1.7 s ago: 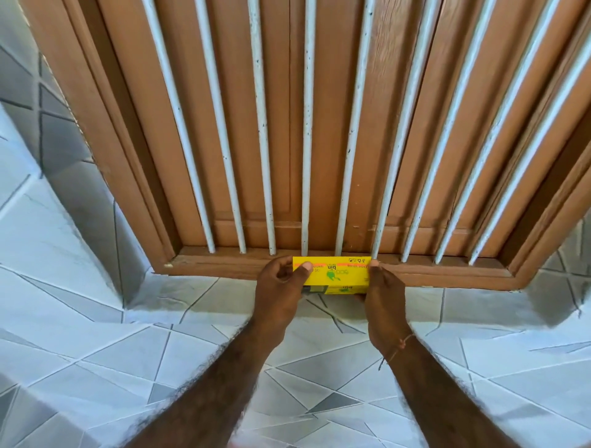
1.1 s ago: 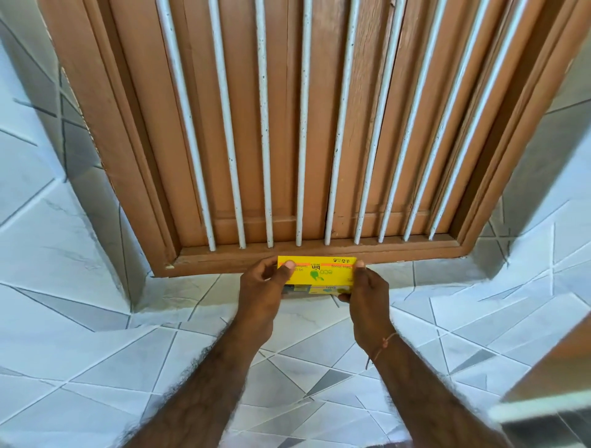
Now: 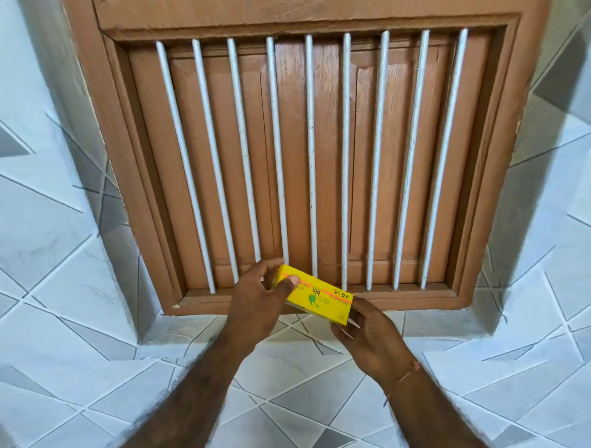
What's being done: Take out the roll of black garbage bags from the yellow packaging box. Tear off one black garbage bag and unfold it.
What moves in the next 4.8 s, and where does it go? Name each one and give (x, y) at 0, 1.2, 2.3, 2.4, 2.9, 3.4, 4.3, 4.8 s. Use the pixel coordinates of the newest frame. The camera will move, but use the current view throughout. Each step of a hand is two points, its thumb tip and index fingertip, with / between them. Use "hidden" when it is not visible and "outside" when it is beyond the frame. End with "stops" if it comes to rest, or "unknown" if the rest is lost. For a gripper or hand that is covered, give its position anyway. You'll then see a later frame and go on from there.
yellow packaging box: (313, 295) (273, 316) (241, 313) stops
roll of black garbage bags: hidden (347, 317) (325, 328) (327, 335) (338, 348) (336, 331) (341, 324) (342, 336)
single black garbage bag: hidden hidden (299, 302) (298, 303) (254, 319) (292, 370) (260, 361) (281, 365)
left hand: (295, 273)/(286, 260) (246, 297)/(240, 301) (286, 304)/(298, 305) (282, 297)/(290, 297) (195, 291)/(197, 290) (310, 303)/(314, 325) (288, 294)/(285, 293) (311, 316)/(303, 323)
right hand: (348, 297)/(339, 298) (362, 310)/(360, 305) (308, 310)/(305, 315) (309, 310)/(308, 313) (328, 320)/(321, 320) (319, 323)/(306, 312) (325, 336)/(312, 313) (325, 334)/(321, 322)

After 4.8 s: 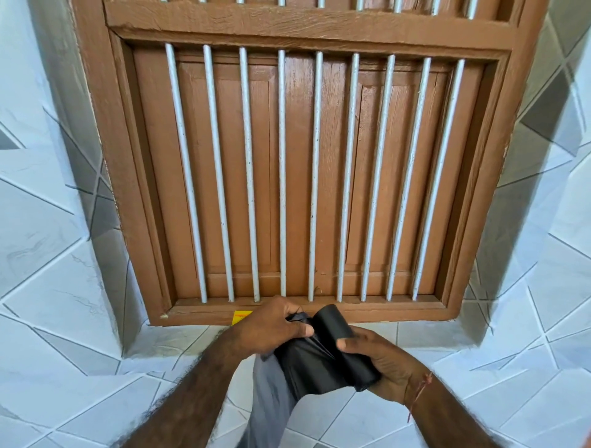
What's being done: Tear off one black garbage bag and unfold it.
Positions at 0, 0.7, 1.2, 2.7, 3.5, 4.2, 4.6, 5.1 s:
yellow packaging box: (242, 317) (242, 317) (242, 317) (256, 320) (311, 313) (311, 318) (316, 303) (308, 301)
roll of black garbage bags: (346, 347) (352, 353) (354, 347) (348, 326) (341, 281) (338, 300) (314, 306) (304, 300)
single black garbage bag: (284, 379) (277, 361) (288, 385) (248, 406) (272, 387) (277, 396) (280, 392) (279, 390)
left hand: (315, 328)/(307, 334) (292, 317)/(285, 322) (307, 336)/(301, 333) (287, 328)/(298, 311) (313, 335)/(302, 288) (323, 335)/(310, 283) (324, 325)/(305, 275) (324, 322)/(309, 278)
right hand: (331, 346)/(323, 334) (332, 345)/(328, 332) (334, 336)/(326, 319) (346, 312)/(347, 302) (337, 270)/(351, 264) (323, 297)/(344, 280) (329, 299)/(349, 280) (306, 307)/(314, 298)

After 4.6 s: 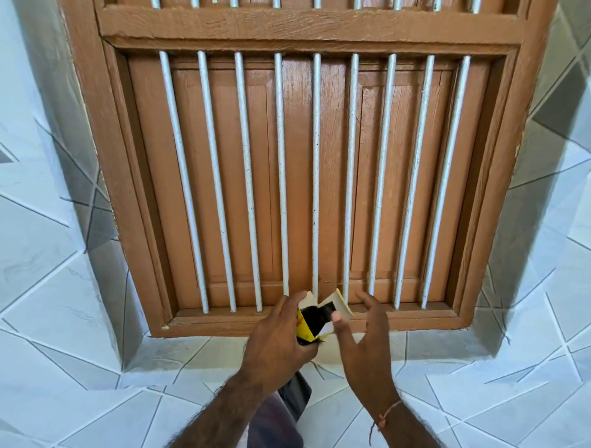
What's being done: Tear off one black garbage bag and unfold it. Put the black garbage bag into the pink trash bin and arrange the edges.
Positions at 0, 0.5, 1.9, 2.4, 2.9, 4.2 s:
yellow packaging box: (316, 321) (310, 318) (317, 320) (316, 330) (315, 337) (313, 347)
roll of black garbage bags: (317, 318) (306, 312) hidden hidden hidden hidden
single black garbage bag: (282, 411) (280, 410) (290, 409) (284, 420) (285, 414) outside
left hand: (328, 338)/(307, 285) (328, 335)/(311, 289) (307, 345)/(298, 318) (306, 350)/(301, 330) (273, 317)/(281, 323) outside
right hand: (332, 312)/(353, 290) (308, 321)/(317, 310) (359, 306)/(352, 308) (336, 330)/(336, 324) (305, 341)/(314, 335) outside

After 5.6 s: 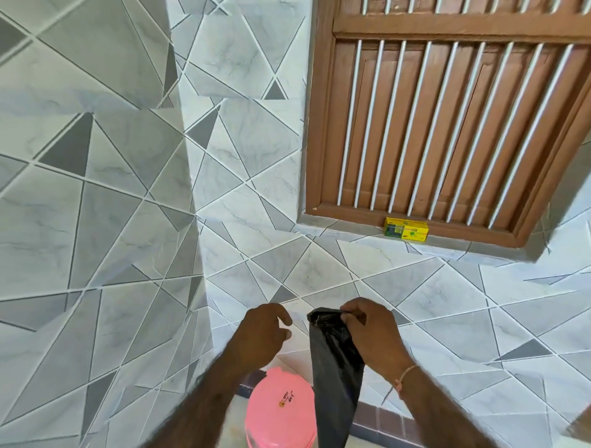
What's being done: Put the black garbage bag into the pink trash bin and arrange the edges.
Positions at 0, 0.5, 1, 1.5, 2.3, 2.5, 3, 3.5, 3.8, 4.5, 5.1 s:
single black garbage bag: (336, 374) (334, 353) (322, 366) (309, 373) (337, 353) (343, 342) (325, 364) (311, 362) (318, 344) (320, 347) (330, 209)
left hand: (293, 327)/(290, 326) (310, 310)/(315, 313) (290, 318)/(308, 314) (322, 335)/(338, 343) (322, 315)/(329, 320) (262, 308)/(272, 303) (301, 300)/(307, 300) (265, 314)/(268, 308) (259, 320)/(258, 316) (261, 335)/(258, 315) (244, 265)/(239, 247)
right hand: (347, 315)/(339, 316) (353, 321)/(353, 326) (400, 328)/(390, 316) (341, 322)/(338, 322) (351, 326)/(354, 329) (385, 326)/(390, 329) (341, 321)/(339, 302) (351, 339)/(342, 333) (378, 323)/(387, 337) (388, 340)/(398, 351) (422, 282)/(418, 268)

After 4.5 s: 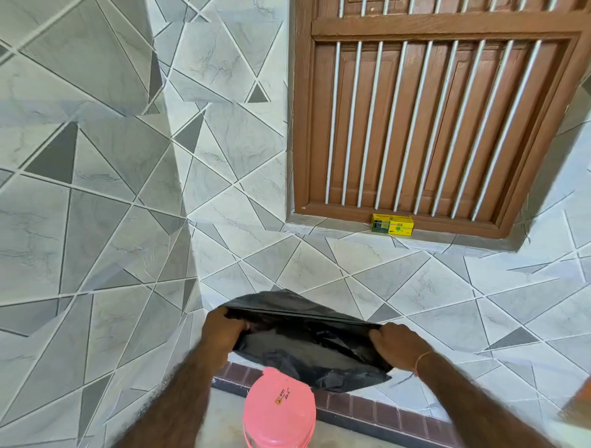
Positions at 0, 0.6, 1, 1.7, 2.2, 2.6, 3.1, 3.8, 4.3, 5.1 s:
single black garbage bag: (305, 340) (308, 207) (314, 392) (322, 390) (275, 356) (239, 339) (219, 333) (220, 314) (209, 340) (272, 370)
left hand: (246, 331)/(245, 312) (226, 263)/(221, 246) (235, 370)/(232, 359) (242, 396)/(237, 381) (206, 354)/(200, 332) (165, 359)/(164, 336) (166, 338)/(163, 314) (174, 319)/(162, 308) (174, 349)/(164, 335) (250, 373)/(245, 362)
right hand: (370, 330)/(380, 342) (399, 273)/(396, 260) (396, 373)/(398, 371) (402, 388)/(388, 363) (346, 335)/(335, 332) (310, 348)/(310, 341) (275, 334)/(274, 322) (259, 299)/(255, 284) (226, 346)/(215, 333) (283, 371)/(288, 355)

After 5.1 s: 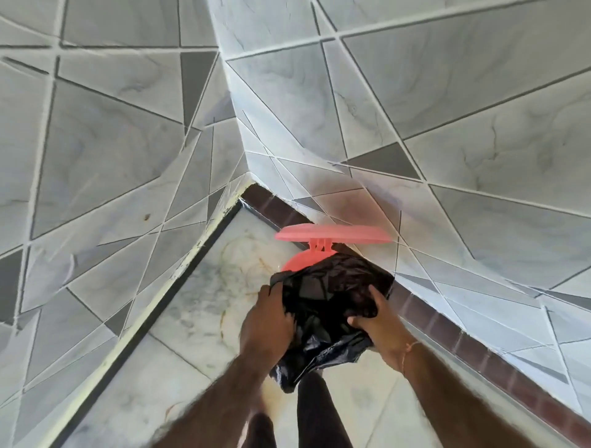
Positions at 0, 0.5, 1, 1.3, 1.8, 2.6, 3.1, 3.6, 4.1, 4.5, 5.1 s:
single black garbage bag: (328, 314) (336, 289) (351, 285) (313, 305) (320, 316) (321, 293) stops
left hand: (288, 311)/(284, 280) (320, 313)/(320, 274) (316, 300)/(313, 261) (263, 317)/(251, 293) (272, 337)/(260, 318) (275, 278)/(273, 270) (289, 252)/(288, 270) (281, 261)/(279, 278) (285, 256)/(284, 272) (272, 279)/(280, 275) (266, 294)/(274, 275)
right hand: (348, 323)/(364, 285) (372, 295)/(370, 276) (386, 289)/(394, 263) (372, 319)/(371, 285) (368, 336)/(376, 301) (359, 261)/(360, 252) (350, 255)/(350, 270) (365, 282)/(362, 281) (361, 264)/(356, 265) (370, 293)/(367, 290) (371, 305)/(366, 296)

